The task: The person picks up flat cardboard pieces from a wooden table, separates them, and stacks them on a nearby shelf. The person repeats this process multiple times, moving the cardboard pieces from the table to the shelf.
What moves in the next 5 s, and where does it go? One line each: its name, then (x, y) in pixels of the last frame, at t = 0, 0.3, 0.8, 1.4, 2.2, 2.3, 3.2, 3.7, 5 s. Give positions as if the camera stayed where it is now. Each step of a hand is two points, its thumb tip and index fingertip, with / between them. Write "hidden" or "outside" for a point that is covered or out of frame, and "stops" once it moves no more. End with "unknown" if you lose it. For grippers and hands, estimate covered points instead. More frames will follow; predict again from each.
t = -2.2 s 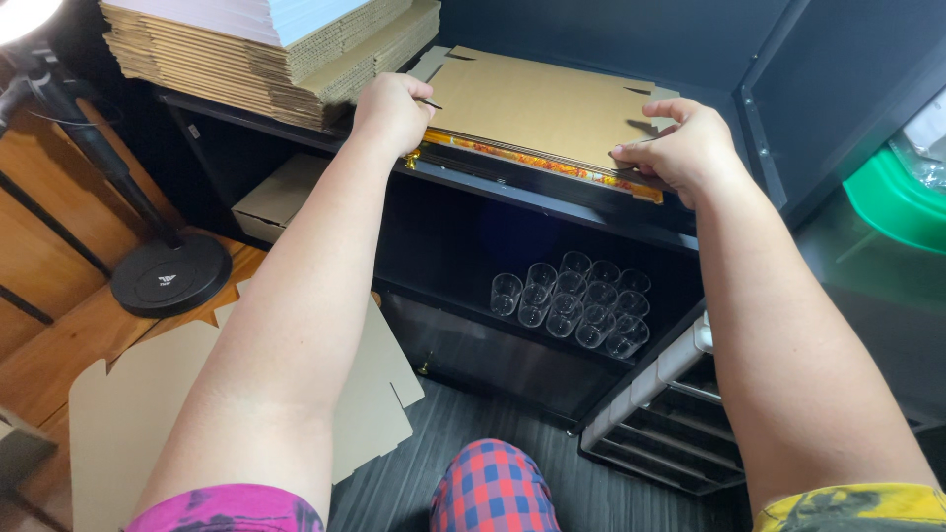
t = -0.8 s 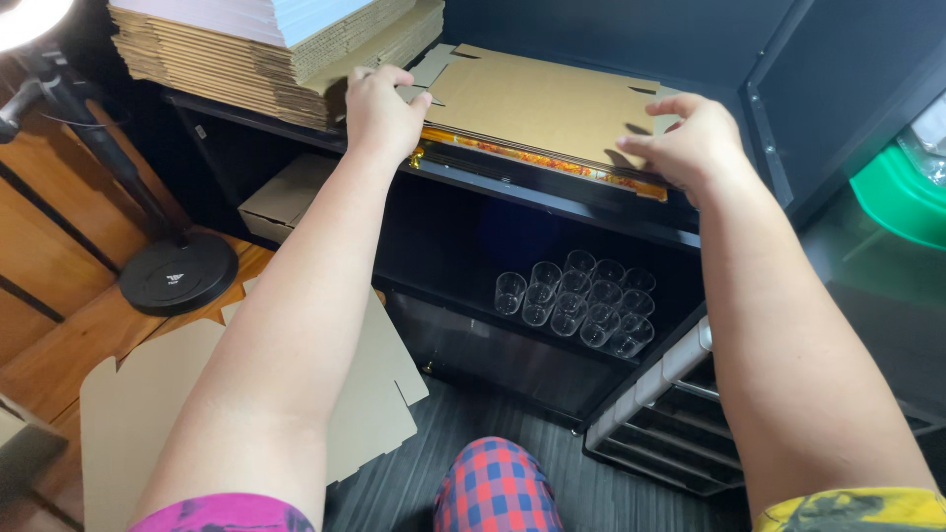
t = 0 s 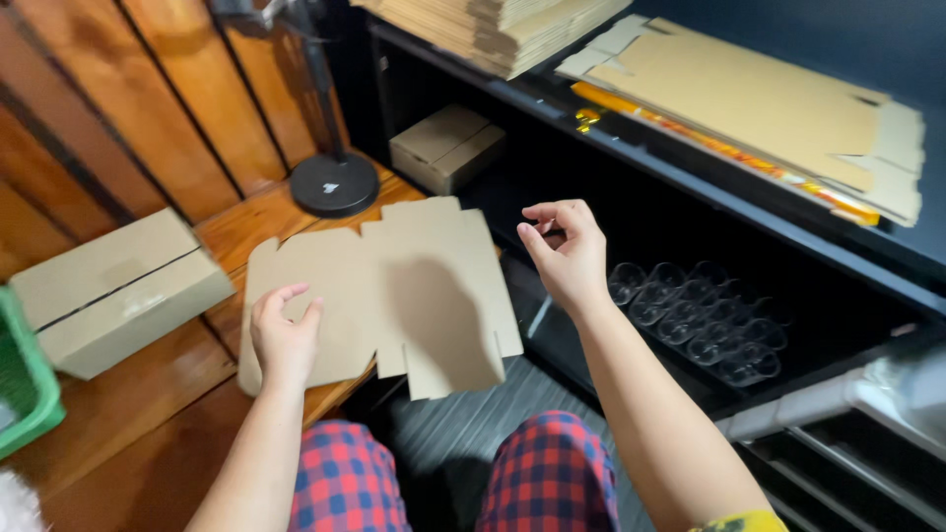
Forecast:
left hand: (318, 302)/(302, 286) (288, 347)/(251, 328) (280, 380)/(237, 350) (274, 387)/(234, 359) (268, 385)/(236, 361) (268, 386)/(237, 360) (282, 379)/(237, 357) (286, 380)/(239, 360) (380, 346)/(391, 337)
right hand: (524, 226)/(530, 210) (456, 285)/(459, 267) (399, 337)/(403, 308) (398, 335)/(404, 304) (398, 336)/(405, 304) (399, 337)/(406, 304) (513, 315)/(520, 306) (520, 306)/(526, 298) (496, 286)/(490, 285)

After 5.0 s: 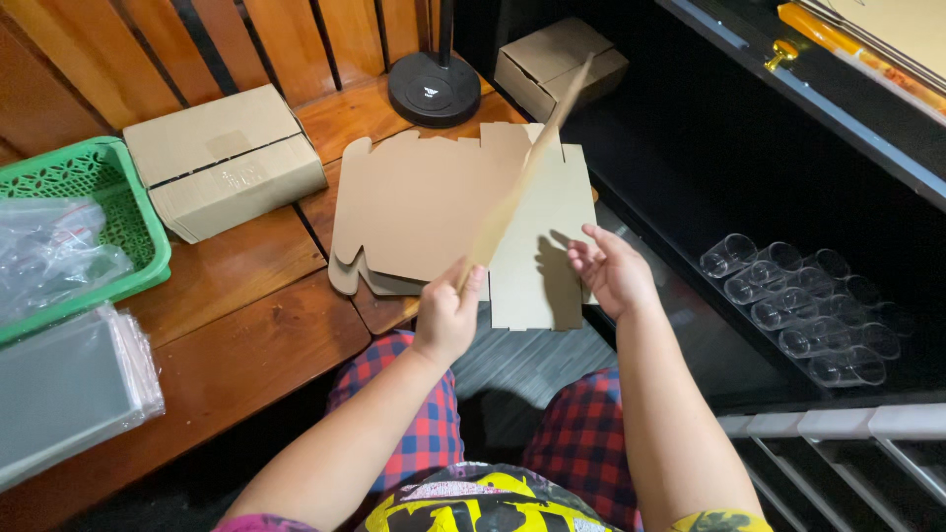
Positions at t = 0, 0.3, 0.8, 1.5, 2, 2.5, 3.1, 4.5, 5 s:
die-cut brown cardboard box blank: (480, 207) (439, 197) (439, 227) (463, 211) (447, 216) (453, 206) (716, 43) outside outside
left hand: (481, 267)/(489, 260) (421, 282)/(427, 290) (397, 290)/(392, 289) (394, 259)/(366, 237) (361, 257)/(327, 239) (354, 253)/(324, 234) (423, 152)/(371, 81) outside outside
right hand: (592, 228)/(583, 226) (541, 235)/(533, 238) (491, 236)/(495, 230) (510, 239)/(523, 231) (550, 237)/(561, 235) (552, 243)/(564, 234) (858, 215)/(864, 188) outside outside

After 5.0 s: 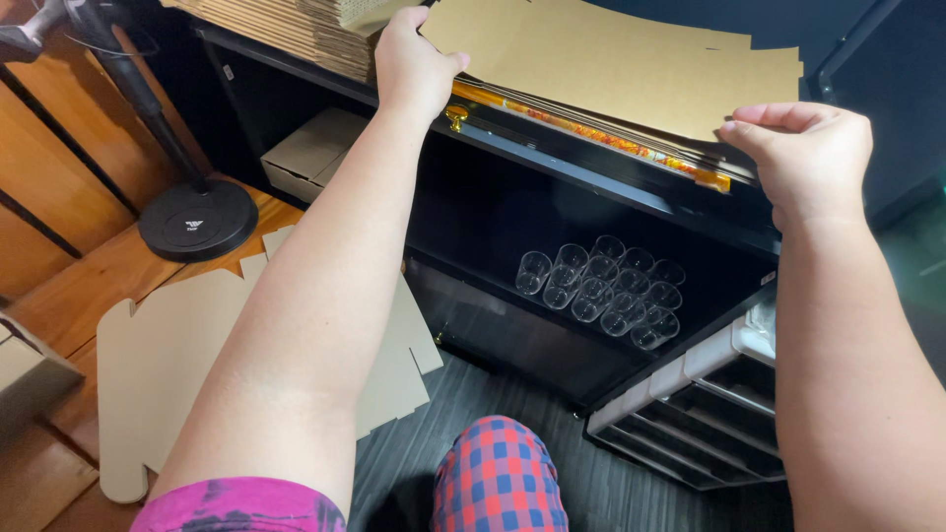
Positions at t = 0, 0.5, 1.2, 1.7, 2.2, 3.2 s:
die-cut brown cardboard box blank: (609, 66) (597, 74) (586, 77) (577, 80) stops
left hand: (462, 60)/(421, 8) (463, 60)/(420, 16) (444, 55)/(402, 33) (404, 123)/(397, 104) (488, 143)/(490, 80) (297, 322)/(262, 290)
right hand: (717, 123)/(737, 119) (719, 132)/(726, 129) (729, 131)/(762, 130) (655, 131)/(678, 114) (651, 137)/(663, 127) (521, 219)/(521, 214)

